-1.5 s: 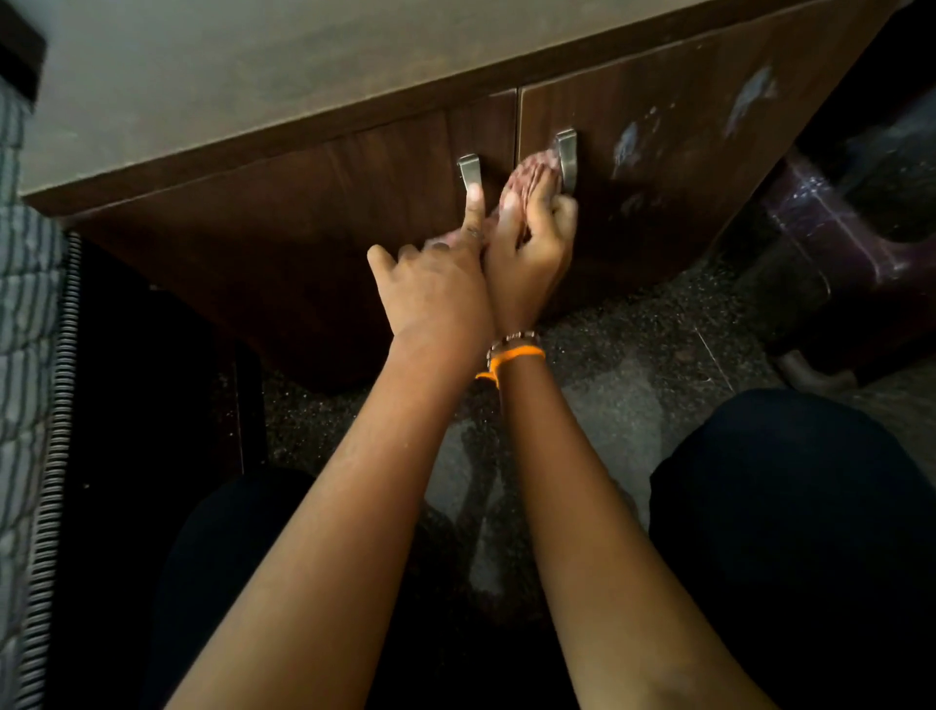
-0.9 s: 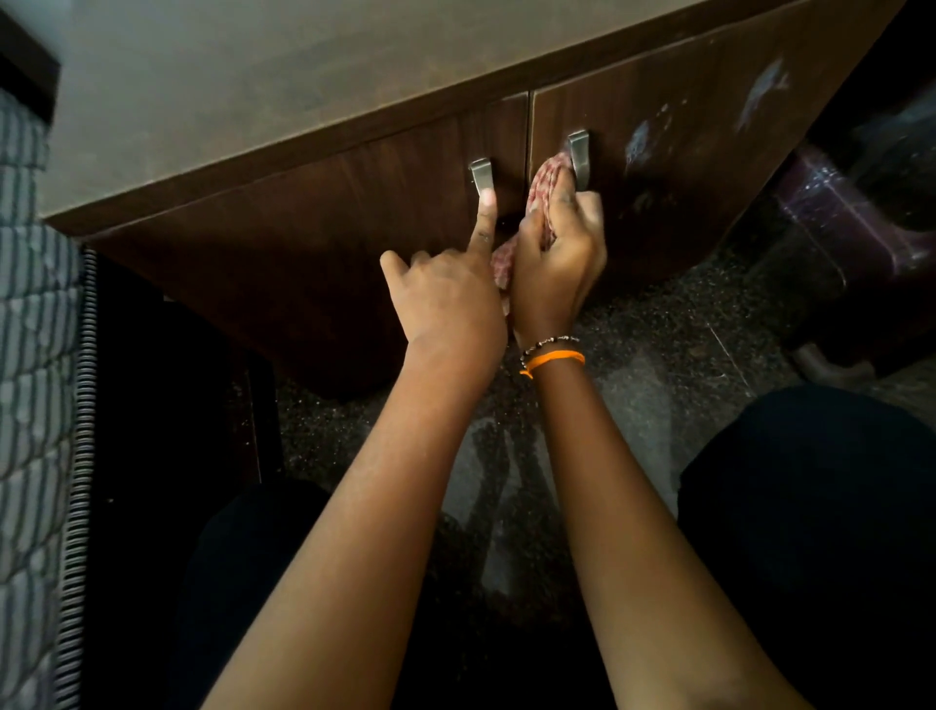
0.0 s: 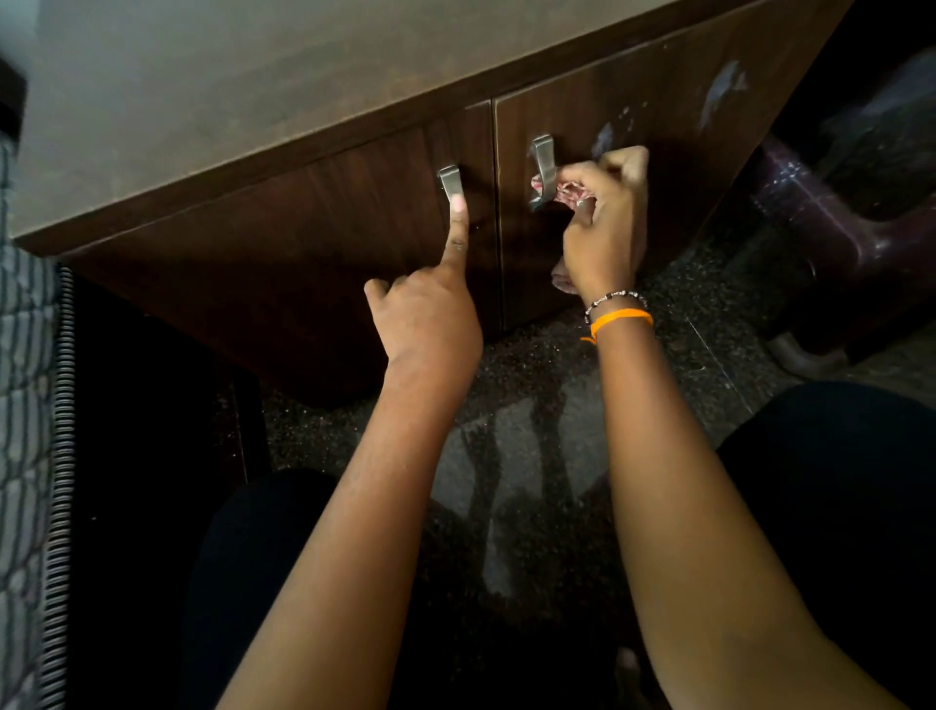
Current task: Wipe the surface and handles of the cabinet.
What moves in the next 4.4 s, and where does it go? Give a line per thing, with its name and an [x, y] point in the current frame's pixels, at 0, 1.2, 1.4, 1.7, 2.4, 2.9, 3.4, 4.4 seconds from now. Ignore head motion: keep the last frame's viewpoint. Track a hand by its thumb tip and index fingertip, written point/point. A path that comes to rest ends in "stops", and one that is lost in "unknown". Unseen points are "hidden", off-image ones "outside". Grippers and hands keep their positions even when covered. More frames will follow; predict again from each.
red checkered rag: [565, 198] [597, 167] [550, 116] [632, 156] [576, 143] [677, 76] [658, 107] [620, 129]
left hand: [451, 301]/[454, 184] [464, 279]/[457, 179] [459, 292]/[459, 184] [455, 296]/[462, 182] [496, 283]/[508, 190] [486, 285]/[507, 177] [507, 280]/[518, 184] [520, 233]/[542, 152]
right hand: [595, 220]/[556, 185] [610, 194]/[618, 145] [525, 166]/[506, 136] [613, 190]/[620, 142] [580, 193]/[544, 126] [624, 115]/[667, 57] [588, 155]/[618, 73] [582, 167]/[604, 121]

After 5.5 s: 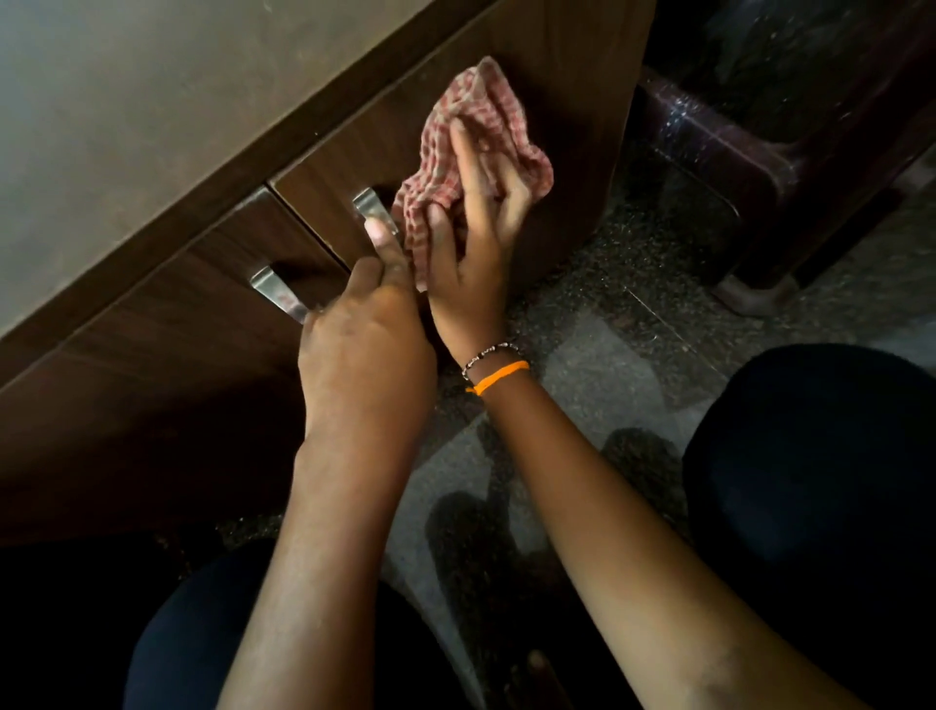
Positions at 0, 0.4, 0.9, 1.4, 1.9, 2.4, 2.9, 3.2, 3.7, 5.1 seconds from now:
red checkered rag: [471, 154] [508, 301] [447, 120] [549, 223] [539, 174] [597, 155] [567, 193] outside [595, 154] [437, 246]
left hand: [380, 317]/[386, 240] [394, 297]/[382, 219] [382, 298]/[396, 284] [382, 297]/[390, 217] [384, 296]/[400, 262] [379, 293]/[400, 262] [395, 298]/[404, 224] [402, 278]/[420, 244] [392, 290]/[410, 226] [374, 278]/[410, 256]
right hand: [441, 209]/[463, 150] [489, 314]/[516, 283] [417, 186]/[470, 114] [517, 249]/[542, 219] [512, 208]/[555, 152] [565, 168]/[600, 123] [542, 180]/[589, 131] outside [605, 138]/[644, 103] [441, 263]/[448, 210]

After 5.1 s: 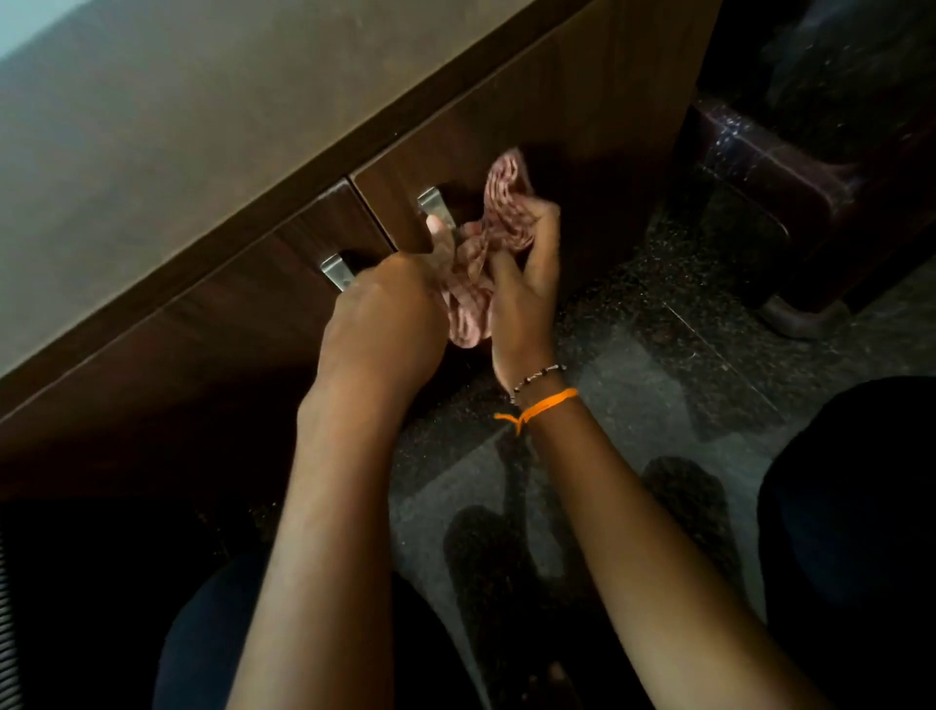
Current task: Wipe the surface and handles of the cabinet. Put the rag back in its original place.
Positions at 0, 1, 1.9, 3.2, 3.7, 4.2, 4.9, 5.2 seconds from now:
red checkered rag: [490, 246] [490, 315] [482, 366] hidden hidden hidden hidden hidden
left hand: [434, 270]/[465, 253] [449, 401]/[461, 361] [436, 423]/[431, 404] unknown
right hand: [492, 263]/[503, 212] [481, 336]/[498, 291] [481, 377]/[468, 363] unknown

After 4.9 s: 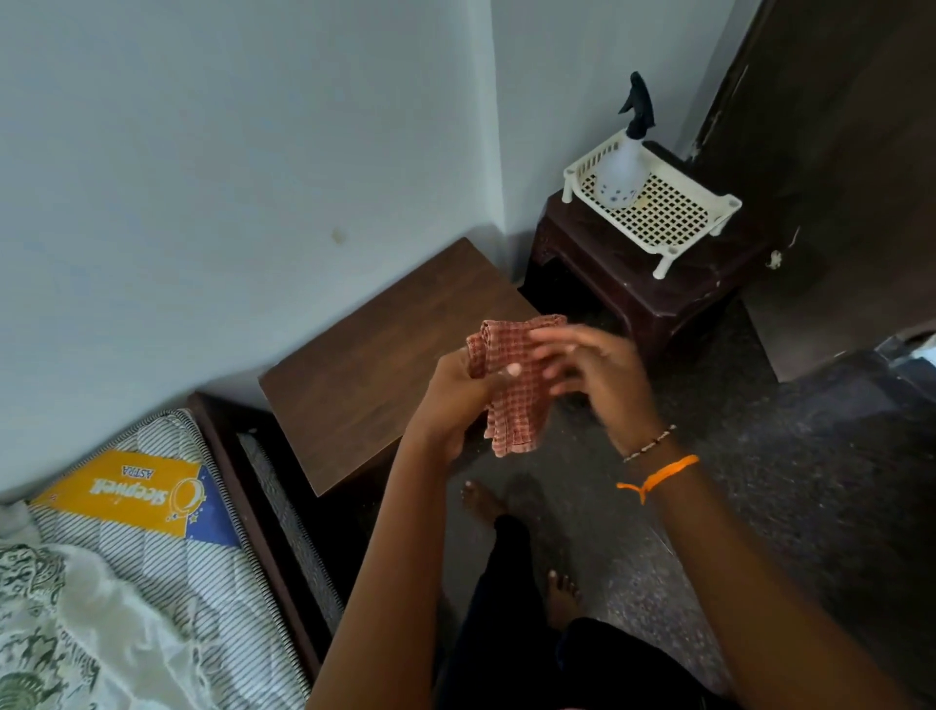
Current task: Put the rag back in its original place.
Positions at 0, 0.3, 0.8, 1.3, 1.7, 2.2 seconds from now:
red checkered rag: [516, 378] [501, 297] [482, 267] [541, 249] [644, 215] [666, 195]
left hand: [519, 366]/[527, 355] [463, 270]/[490, 270] [467, 283]/[453, 239] [525, 248]/[523, 241] [622, 205]/[615, 220] [660, 204]/[647, 194]
right hand: [567, 346]/[535, 329] [517, 301]/[511, 288] [496, 272]/[502, 254] [561, 255]/[565, 242] [663, 206]/[673, 205] [691, 192]/[678, 187]

